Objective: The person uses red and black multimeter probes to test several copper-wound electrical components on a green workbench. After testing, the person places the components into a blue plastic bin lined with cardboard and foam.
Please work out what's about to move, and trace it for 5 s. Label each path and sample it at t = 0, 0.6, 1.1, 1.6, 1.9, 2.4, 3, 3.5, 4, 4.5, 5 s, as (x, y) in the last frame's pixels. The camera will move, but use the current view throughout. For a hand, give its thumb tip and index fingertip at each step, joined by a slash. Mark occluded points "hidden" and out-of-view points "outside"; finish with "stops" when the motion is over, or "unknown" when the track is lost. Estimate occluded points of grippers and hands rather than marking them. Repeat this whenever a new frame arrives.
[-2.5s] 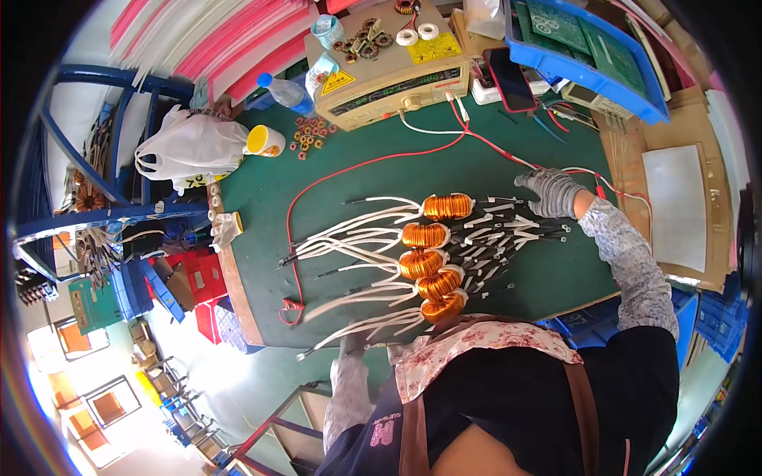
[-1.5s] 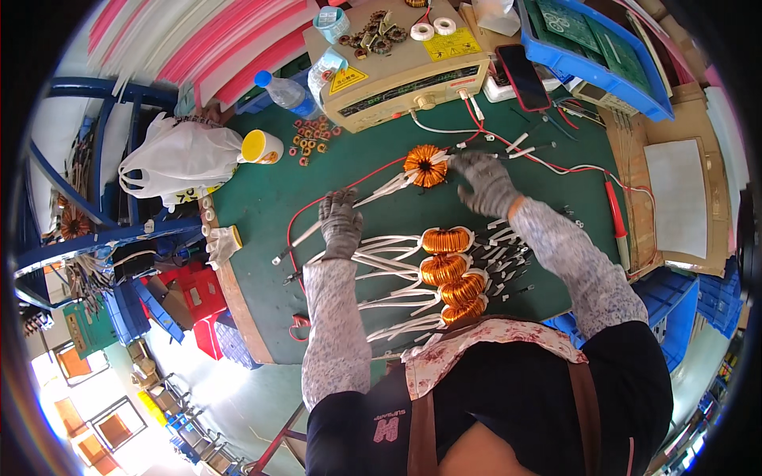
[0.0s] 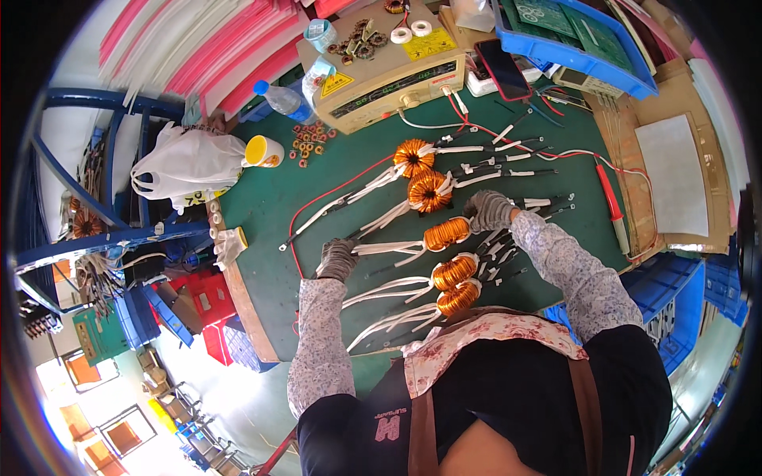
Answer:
copper toroidal coil with white leads: (446, 234) (439, 218) stops
copper toroidal coil with white leads: (454, 273) (454, 273) (455, 255) stops
copper toroidal coil with white leads: (458, 297) (458, 297) (458, 297) (458, 297) (455, 293) (460, 276) stops
long red test probe: (612, 202) (612, 202) (612, 202) (612, 202) (612, 202) (612, 202) (610, 206) (590, 249) (270, 406) (309, 386) (323, 387)
red alligator clip test lead: (302, 312) (302, 312) (302, 312) (302, 312) (302, 312) (302, 312) (302, 312) (283, 315) (250, 358) (282, 382) (280, 382)
left hand: (357, 259)/(356, 245) (373, 279)/(359, 252) (424, 271)/(422, 250) (433, 312)/(431, 286) (412, 305)/(411, 289) (397, 299)/(395, 289) (336, 327)/(320, 315) (310, 299)/(299, 283) (286, 326)/(283, 313) (330, 354)/(327, 345) (327, 354)/(323, 344)
right hand: (473, 227)/(468, 215) (475, 242)/(462, 218) (481, 253)/(484, 238) (489, 277)/(475, 263) (477, 277)/(476, 271) (532, 252)/(524, 237) (606, 217)/(619, 202) (637, 257)/(640, 233) (396, 376)/(392, 359) (419, 363)/(417, 343) (431, 374)/(432, 351)

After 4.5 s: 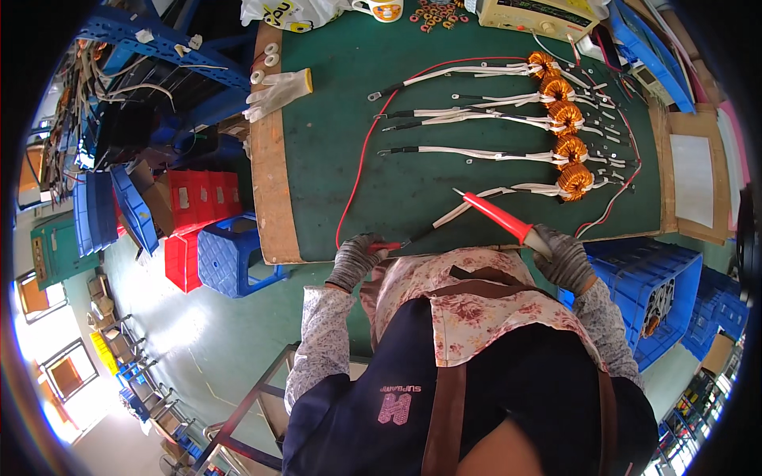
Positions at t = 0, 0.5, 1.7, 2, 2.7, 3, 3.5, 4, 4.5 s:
long red test probe: (504, 220) (514, 232) (515, 227) (508, 200) (507, 196) (504, 196) (504, 195) (526, 161) (528, 160)
red alligator clip test lead: (383, 246) (386, 242) (398, 236) (370, 174) (372, 153) (369, 155) (370, 152) (364, 140) (375, 131)
left hand: (386, 254)/(380, 243) (383, 252)/(376, 240) (380, 250)/(375, 237) (358, 182)/(353, 172) (361, 162)/(355, 155) (360, 164)/(353, 157) (363, 164)/(357, 159) (355, 157)/(350, 149) (367, 147)/(363, 138)
right hand: (539, 256)/(540, 229) (545, 274)/(547, 246) (536, 272)/(540, 246) (523, 243)/(527, 221) (518, 241)/(525, 220) (517, 240)/(523, 219) (517, 239)/(525, 219) (532, 218)/(539, 199) (531, 213)/(540, 198)

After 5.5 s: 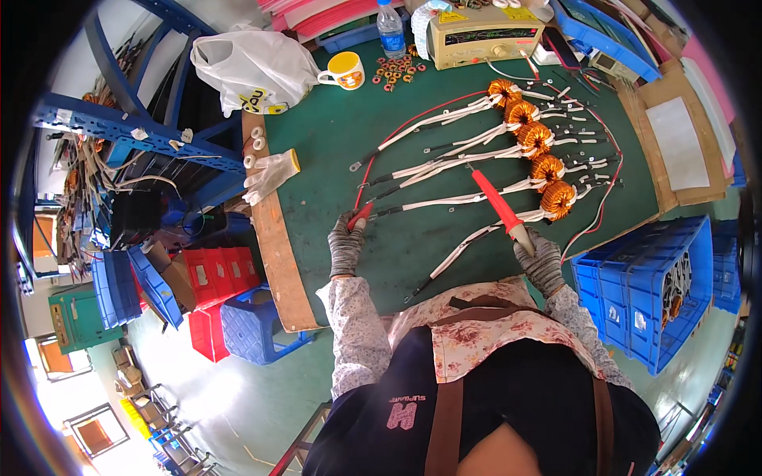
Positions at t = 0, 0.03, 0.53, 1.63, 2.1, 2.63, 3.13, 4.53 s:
long red test probe: (500, 206) (500, 206) (495, 197) (492, 199) (495, 195) (494, 193) (492, 169) (483, 145)
red alligator clip test lead: (361, 215) (361, 216) (354, 213) (352, 198) (355, 199) (355, 202) (326, 209) (333, 172)
left hand: (363, 219)/(358, 214) (363, 220)/(358, 214) (354, 216)/(352, 210) (353, 202)/(351, 197) (354, 203)/(353, 197) (355, 206)/(353, 200) (325, 214)/(325, 202) (332, 172)/(329, 170)
right hand: (517, 246)/(524, 231) (517, 246)/(524, 231) (516, 236)/(522, 221) (512, 240)/(517, 223) (514, 237)/(520, 220) (515, 235)/(519, 219) (520, 210)/(522, 197) (508, 174)/(511, 169)

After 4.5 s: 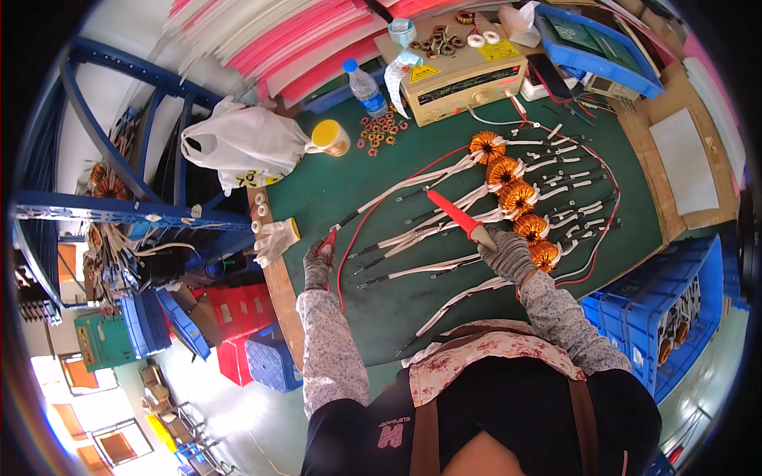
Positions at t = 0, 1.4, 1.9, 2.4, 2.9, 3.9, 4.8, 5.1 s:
long red test probe: (458, 217) (610, 165) (604, 160) (606, 156) (603, 159) (604, 163) (600, 160) (598, 160)
red alligator clip test lead: (329, 242) (322, 241) (322, 245) (321, 245) (322, 243) (334, 234) (405, 198) (404, 197)
left hand: (328, 242)/(325, 238) (322, 244)/(318, 240) (322, 247)/(317, 244) (320, 247)/(316, 245) (322, 246)/(317, 244) (338, 238)/(332, 229) (406, 203)/(404, 190) (407, 204)/(403, 191)
right hand: (482, 246)/(488, 237) (617, 190)/(622, 185) (613, 182)/(616, 183) (616, 181)/(617, 179) (612, 183)/(615, 180) (612, 188)/(617, 184) (608, 184)/(613, 183) (606, 182)/(610, 184)

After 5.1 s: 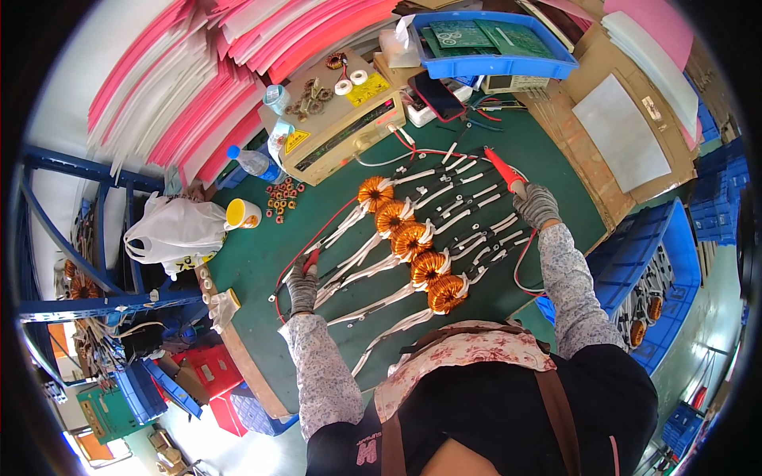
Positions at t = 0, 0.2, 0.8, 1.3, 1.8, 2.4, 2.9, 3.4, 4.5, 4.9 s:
long red test probe: (506, 173) (508, 172) (518, 183) stops
red alligator clip test lead: (311, 261) (314, 260) (314, 287) (332, 302) (327, 296) (330, 297) (325, 303) (352, 305) (272, 336) (282, 329)
left hand: (314, 266)/(309, 255) (317, 266)/(311, 254) (315, 291)/(309, 283) (331, 306)/(327, 296) (330, 299)/(324, 290) (332, 301)/(326, 292) (307, 313)/(305, 306) (341, 310)/(324, 298) (281, 338)/(269, 330) (285, 334)/(279, 326)
right hand: (518, 195)/(526, 194) (519, 198)/(526, 192) (528, 210)/(537, 202) (528, 207)/(537, 201) (524, 207)/(534, 203) (525, 209)/(535, 206) (529, 206)/(537, 202) stops

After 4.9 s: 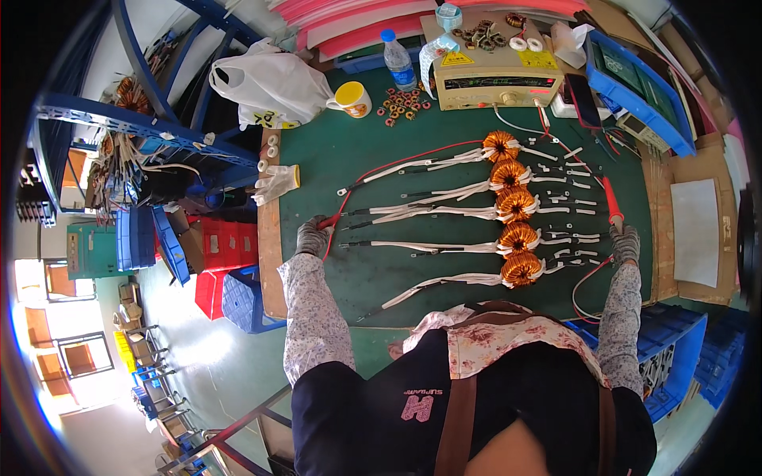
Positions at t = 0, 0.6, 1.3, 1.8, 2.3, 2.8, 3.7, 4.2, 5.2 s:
long red test probe: (612, 202) (611, 200) (609, 204) (609, 229) (610, 231) (608, 230) (612, 231) (612, 231) (610, 257)
red alligator clip test lead: (329, 223) (328, 221) (318, 216) (368, 227) (416, 223) (415, 222) (390, 232) (336, 234) (307, 247)
left hand: (330, 229)/(327, 219) (329, 228)/(327, 217) (321, 222)/(319, 213) (370, 234)/(366, 225) (418, 231)/(414, 219) (418, 228)/(415, 218) (390, 235)/(388, 224) (339, 236)/(336, 230) (303, 249)/(302, 244)
right hand: (614, 226)/(619, 228) (611, 224)/(617, 226) (608, 225)/(611, 227) (606, 256)/(613, 254) (607, 258)/(613, 255) (603, 255)/(609, 255) (608, 258)/(615, 255) (608, 257)/(614, 255) (601, 285)/(609, 280)

